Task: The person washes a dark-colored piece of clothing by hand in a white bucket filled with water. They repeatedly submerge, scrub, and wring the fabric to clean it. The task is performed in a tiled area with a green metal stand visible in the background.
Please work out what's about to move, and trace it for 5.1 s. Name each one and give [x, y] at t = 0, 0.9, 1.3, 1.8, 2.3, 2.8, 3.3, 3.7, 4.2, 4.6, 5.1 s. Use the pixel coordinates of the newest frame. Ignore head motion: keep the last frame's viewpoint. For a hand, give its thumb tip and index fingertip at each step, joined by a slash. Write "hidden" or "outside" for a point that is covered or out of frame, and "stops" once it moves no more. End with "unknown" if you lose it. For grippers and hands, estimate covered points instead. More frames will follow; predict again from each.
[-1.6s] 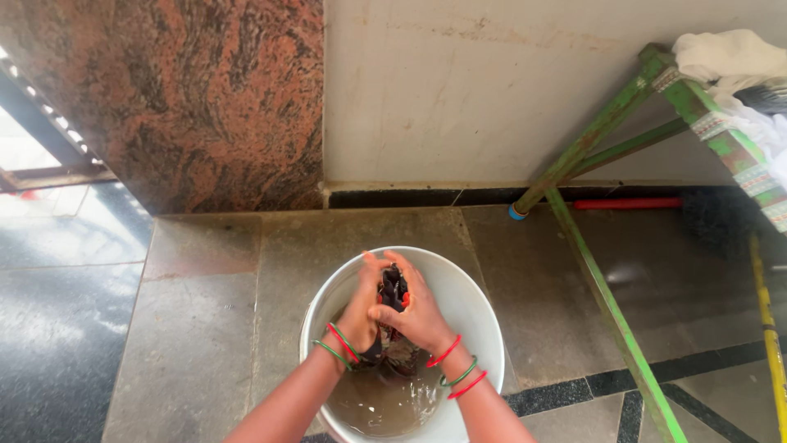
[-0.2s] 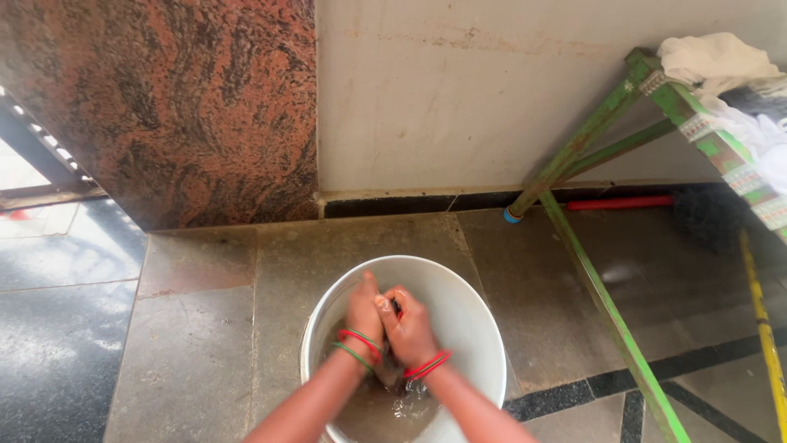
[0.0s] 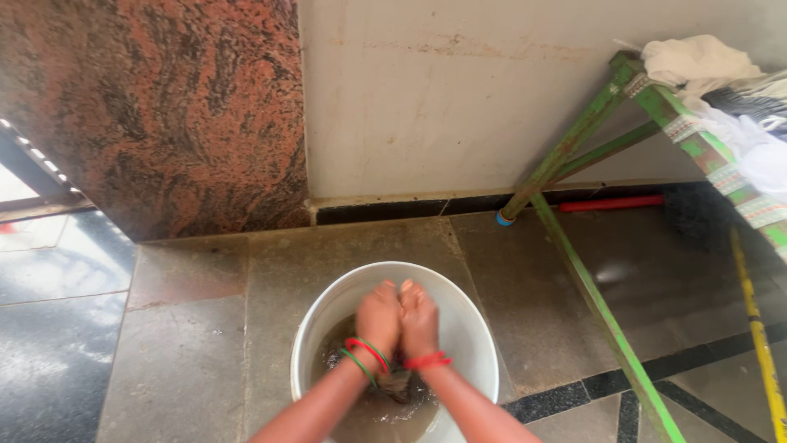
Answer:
dark patterned cloth: [395, 374] [392, 375] [401, 373] [408, 362] [400, 376] [403, 375] [385, 366] [382, 371] [396, 375] [403, 384] [411, 385]
left hand: [382, 283]/[391, 301] [380, 290]/[390, 308] [418, 302]/[404, 299] [419, 296]/[417, 306] [407, 304]/[405, 312] [399, 312]/[395, 317] [381, 277]/[381, 284] [379, 283]/[380, 290] [387, 288]/[380, 293] [393, 286]/[385, 289] [396, 295]/[393, 302]
right hand: [404, 287]/[399, 295] [399, 279]/[396, 300] [418, 268]/[411, 286] [428, 304]/[434, 318] [404, 293]/[408, 303] [425, 289]/[425, 289] [403, 307]/[403, 299] [400, 313]/[399, 305] [410, 291]/[412, 287] [412, 294]/[413, 286] [422, 289]/[425, 284]

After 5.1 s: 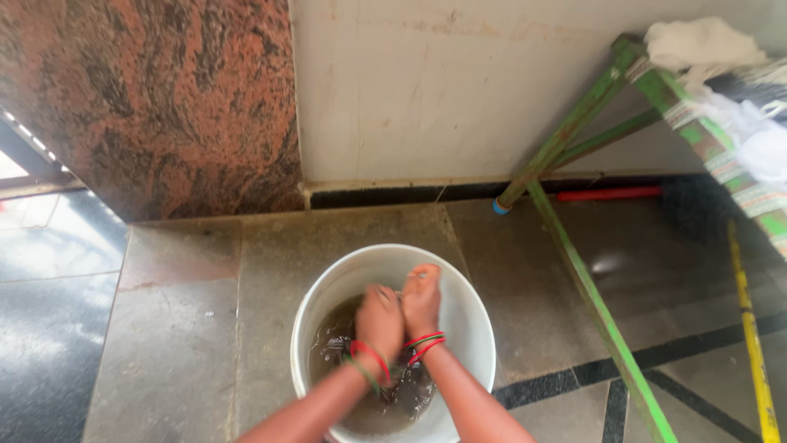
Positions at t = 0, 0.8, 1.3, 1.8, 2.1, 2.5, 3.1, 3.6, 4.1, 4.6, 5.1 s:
dark patterned cloth: [401, 369] [387, 332] [394, 341] [394, 338] [382, 352] [390, 320] [383, 344] [379, 315] [376, 317] [379, 316] [380, 298]
left hand: [387, 280]/[384, 288] [375, 261]/[376, 271] [378, 262]/[392, 279] [380, 299]/[391, 313] [367, 281]/[380, 300] [374, 274]/[370, 271] [361, 270]/[375, 281] [366, 232]/[359, 227] [355, 258]/[354, 256] [355, 259]/[355, 260] [355, 261]/[355, 248]
right hand: [413, 274]/[416, 269] [380, 318]/[381, 277] [402, 276]/[406, 287] [389, 246]/[388, 254] [366, 270]/[371, 274] [397, 279]/[393, 266] [366, 270]/[364, 277] [396, 284]/[395, 271] [372, 232]/[378, 223] [370, 226]/[374, 220] [414, 287]/[395, 265]

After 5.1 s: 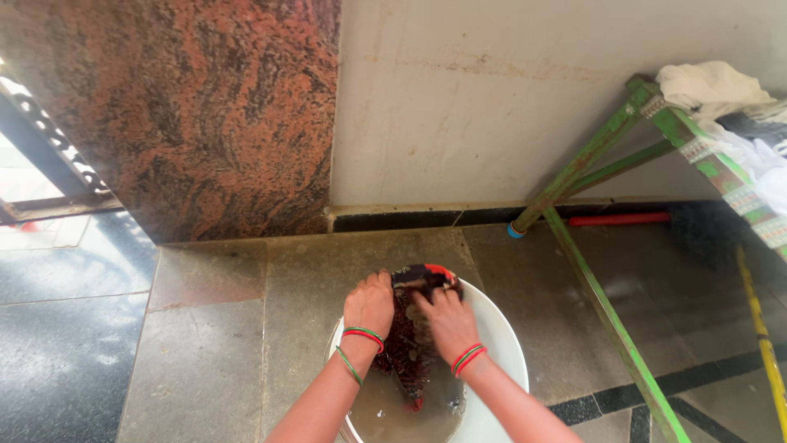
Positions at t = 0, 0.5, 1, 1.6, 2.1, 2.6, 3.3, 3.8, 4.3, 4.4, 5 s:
dark patterned cloth: [405, 326] [402, 342] [402, 340] [409, 324] [405, 329] [407, 332] [417, 322] [408, 331] [405, 336] [410, 324] [406, 313]
left hand: [380, 288]/[380, 276] [386, 285]/[381, 268] [382, 290]/[384, 257] stops
right hand: [438, 315]/[419, 293] [404, 282]/[402, 276] [415, 281]/[404, 268] [450, 272]/[442, 257] [433, 272]/[425, 257] [418, 278]/[410, 268] [460, 273]/[455, 259] [428, 274]/[421, 258] [420, 279]/[412, 263] [441, 287]/[432, 269] [429, 263]/[432, 248]

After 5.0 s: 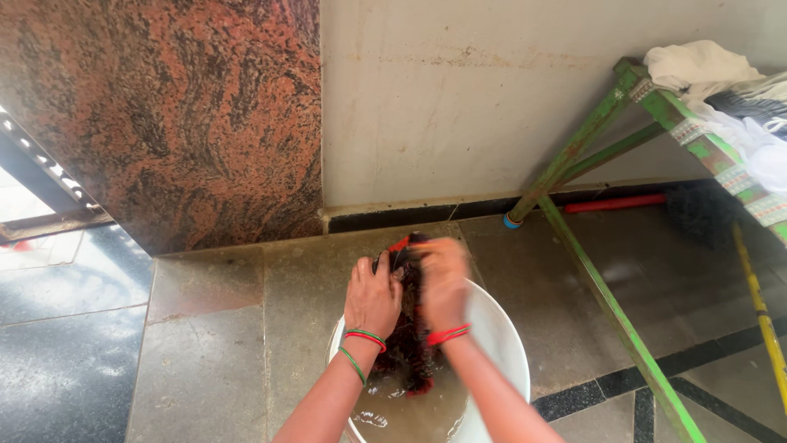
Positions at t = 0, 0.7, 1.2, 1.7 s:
dark patterned cloth: [408, 313] [418, 317] [420, 319] [410, 331]
right hand: [427, 261]/[429, 245] [450, 276]/[441, 263] [452, 268]/[444, 260] [428, 278]/[420, 268]

